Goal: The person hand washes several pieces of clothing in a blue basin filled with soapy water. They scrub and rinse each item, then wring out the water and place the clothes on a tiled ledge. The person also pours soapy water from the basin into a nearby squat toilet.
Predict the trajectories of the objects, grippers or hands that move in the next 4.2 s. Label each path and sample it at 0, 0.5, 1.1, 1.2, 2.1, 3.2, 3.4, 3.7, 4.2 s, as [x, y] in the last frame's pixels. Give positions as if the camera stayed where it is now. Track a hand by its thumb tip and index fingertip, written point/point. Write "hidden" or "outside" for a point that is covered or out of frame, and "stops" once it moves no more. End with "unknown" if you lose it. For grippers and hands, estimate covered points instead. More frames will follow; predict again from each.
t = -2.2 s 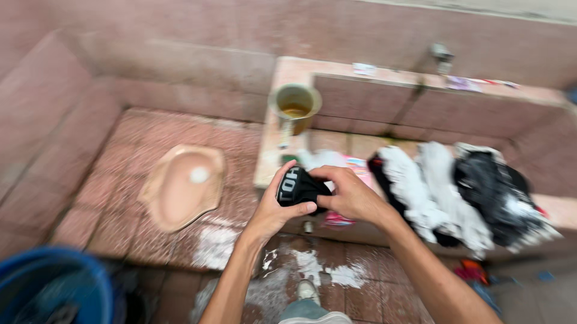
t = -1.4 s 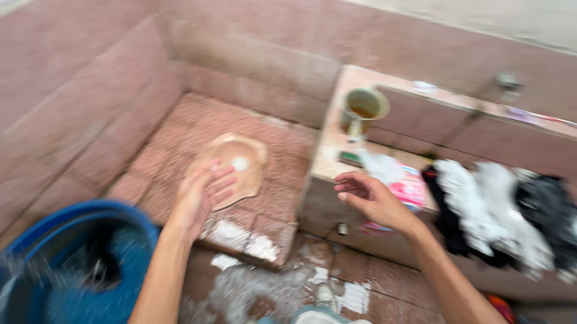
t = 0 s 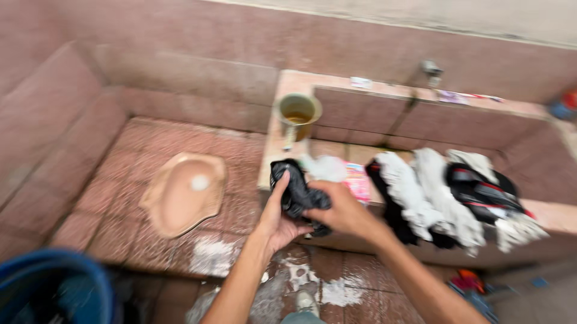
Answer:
dark gray garment: [298, 196] [48, 272] hidden hidden hidden outside stops
black underwear with red and gray waistband: [480, 190] [480, 190] [480, 190] [480, 190] [462, 163] [147, 279] [130, 288] outside hidden
left hand: [282, 178]/[309, 189] [24, 260]/[9, 286] [269, 190]/[276, 177] [308, 182]/[314, 170] [359, 173]/[354, 156] [85, 285]/[129, 262] [85, 291]/[98, 277] outside [312, 161]/[317, 152]
right hand: [307, 216]/[305, 194] [210, 262]/[204, 234] [362, 199]/[360, 189] [409, 198]/[410, 188] [470, 165]/[458, 152] [127, 288]/[109, 272] [150, 291]/[135, 262] [242, 230]/[234, 212] [427, 200]/[427, 190]

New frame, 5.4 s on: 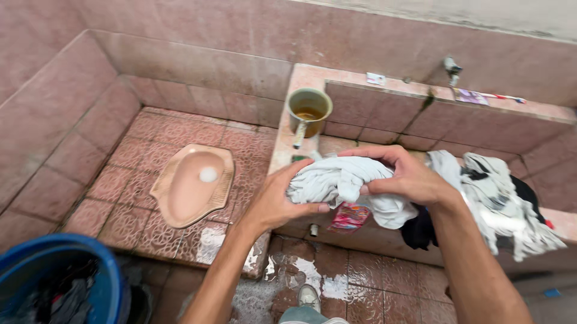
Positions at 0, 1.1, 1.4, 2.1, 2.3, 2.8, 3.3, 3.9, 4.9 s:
white garment: [345, 184] [46, 290] [46, 290] [46, 290] [46, 290] [46, 290] [46, 290] hidden hidden
light gray garment: [448, 173] [448, 173] [448, 173] [467, 192] [450, 187] [293, 180] [106, 273] [61, 293] [61, 293]
off-white garment with dark print: [491, 191] [491, 191] [491, 191] [491, 191] [491, 191] [491, 191] [491, 191] [491, 191] [503, 203]
left hand: [323, 212]/[308, 161] [120, 208]/[133, 195] [255, 175]/[264, 163] [332, 175]/[337, 164] [364, 184]/[357, 153] [280, 169]/[266, 148] [79, 271]/[74, 265] [153, 204]/[160, 193] [354, 180]/[358, 172]
right hand: [363, 192]/[340, 159] [262, 191]/[256, 189] [375, 206]/[375, 199] [463, 213]/[483, 194] [473, 206]/[467, 174] [315, 163]/[309, 142] [164, 232]/[166, 206] [296, 185]/[286, 184] [485, 227]/[513, 212]

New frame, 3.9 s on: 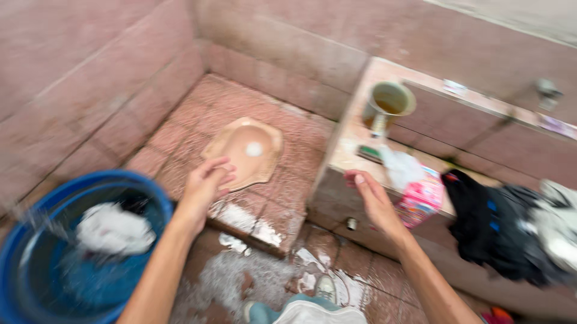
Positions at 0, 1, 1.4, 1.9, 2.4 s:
off-white garment with dark print: [556, 225] [557, 239] [526, 213] [472, 186] [388, 196]
left hand: [224, 169]/[228, 162] [418, 183]/[421, 176] [426, 183]/[425, 165] [387, 186]/[386, 173] [402, 215]/[390, 156]
right hand: [359, 178]/[346, 175] [541, 259]/[575, 250] [560, 232]/[560, 211] [482, 195]/[500, 186] [415, 201]/[401, 180]

